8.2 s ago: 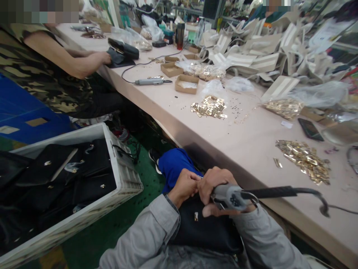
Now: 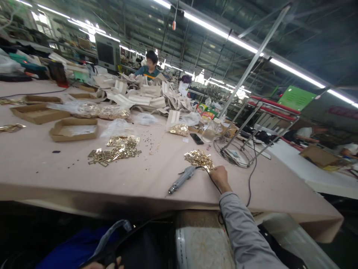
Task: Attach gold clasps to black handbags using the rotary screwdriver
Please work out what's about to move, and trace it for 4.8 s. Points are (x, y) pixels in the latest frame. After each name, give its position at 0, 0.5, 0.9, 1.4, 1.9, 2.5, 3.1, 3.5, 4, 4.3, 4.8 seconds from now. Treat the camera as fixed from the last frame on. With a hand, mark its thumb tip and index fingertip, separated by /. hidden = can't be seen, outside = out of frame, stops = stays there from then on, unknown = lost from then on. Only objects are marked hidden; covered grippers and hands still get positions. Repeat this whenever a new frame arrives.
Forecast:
gold clasp: hidden (221, 174) (198, 192) (124, 252) outside outside outside outside outside outside outside

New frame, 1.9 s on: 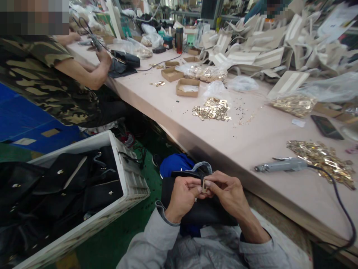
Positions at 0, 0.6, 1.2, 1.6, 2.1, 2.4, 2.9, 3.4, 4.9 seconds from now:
gold clasp: (204, 188) (203, 189) (205, 195) (206, 197) (206, 196) (204, 188) (205, 179) (204, 174) (204, 176)
left hand: (206, 189)/(209, 185) (207, 190)/(207, 189) (206, 185)/(202, 194) (209, 187)/(207, 191) (211, 186)/(207, 189) (210, 184)/(205, 189) (204, 178)/(203, 184) (207, 178)/(208, 180) (204, 182)/(205, 178)
right hand: (206, 182)/(204, 182) (203, 182)/(205, 181) (204, 188)/(207, 187) (206, 190)/(209, 189) (207, 188)/(208, 190) (210, 200)/(202, 194) (212, 178)/(205, 180) (208, 175)/(203, 179) (205, 170)/(207, 178)

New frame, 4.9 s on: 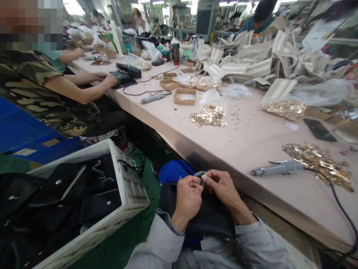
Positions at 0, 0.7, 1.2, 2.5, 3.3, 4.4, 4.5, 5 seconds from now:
black handbag: (201, 213) (200, 211) (200, 205) (198, 195) (197, 195) (185, 190) (186, 191) (189, 194)
left hand: (202, 187)/(203, 184) (203, 189)/(202, 183) (204, 180)/(202, 181) (202, 181)/(203, 190) (201, 182)/(203, 190) (199, 182)/(201, 188) stops
right hand: (203, 176)/(205, 184) (200, 178)/(203, 185) (202, 174)/(202, 182) (200, 176)/(202, 179) (203, 168)/(206, 180) (200, 132)/(202, 133) (199, 135)/(202, 134) (198, 132)/(197, 132)

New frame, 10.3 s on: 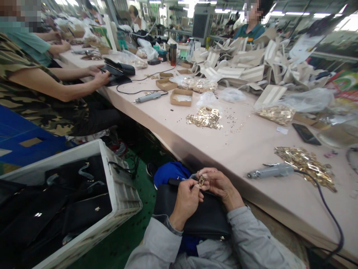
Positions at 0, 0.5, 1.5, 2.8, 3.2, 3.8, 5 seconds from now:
gray corded rotary screwdriver: (272, 171) (272, 171) (272, 171) (275, 155) (262, 142) (259, 142) (259, 141)
black handbag: (196, 212) (195, 213) (195, 213) (197, 202) (199, 197) (201, 194) (201, 194)
left hand: (200, 184)/(203, 188) (199, 186)/(203, 189) (199, 180)/(203, 187) (199, 180)/(201, 185) stops
right hand: (204, 178)/(200, 175) (203, 178)/(199, 176) (197, 178)/(197, 175) (282, 146)/(282, 147) (260, 133)/(267, 136) (258, 133)/(264, 135) (258, 134)/(263, 134)

